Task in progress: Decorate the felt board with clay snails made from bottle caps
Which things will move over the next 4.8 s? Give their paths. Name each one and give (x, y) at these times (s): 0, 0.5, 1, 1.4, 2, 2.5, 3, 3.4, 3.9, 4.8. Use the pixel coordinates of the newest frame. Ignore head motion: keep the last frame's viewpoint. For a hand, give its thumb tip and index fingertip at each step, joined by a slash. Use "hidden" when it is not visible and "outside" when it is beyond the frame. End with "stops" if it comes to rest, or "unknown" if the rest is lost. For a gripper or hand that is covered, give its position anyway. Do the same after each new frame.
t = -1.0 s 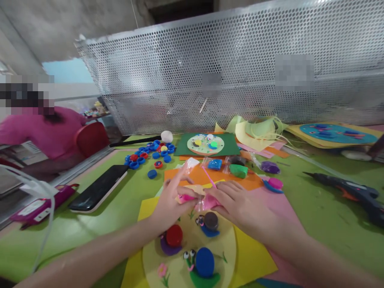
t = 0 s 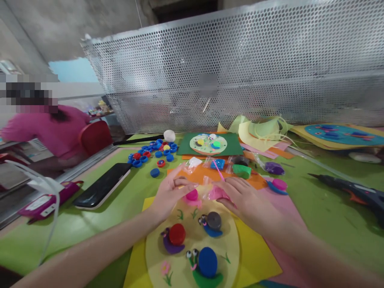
pink clay sculpting tool: (221, 176) (220, 182) (214, 185) (214, 185) (230, 170) (234, 169) (231, 170) (230, 170) (229, 173) (232, 192)
plastic bag of pink clay: (216, 194) (211, 198) (209, 204) (209, 204) (223, 184) (227, 183) (225, 181) stops
left hand: (195, 185)/(186, 164) (200, 195)/(191, 165) (202, 201)/(197, 170) (201, 201)/(195, 169) (191, 181)/(186, 165) (193, 187)/(187, 167) (192, 181)/(188, 171) (194, 188)/(189, 171) (196, 189)/(190, 172) (197, 197)/(192, 175)
right hand: (220, 196)/(214, 186) (219, 201)/(211, 190) (218, 202)/(209, 196) (218, 202)/(208, 195) (226, 186)/(222, 178) (230, 182)/(227, 172) (229, 183)/(224, 174) (228, 184)/(224, 175) (227, 185)/(221, 178) (221, 191)/(217, 194)

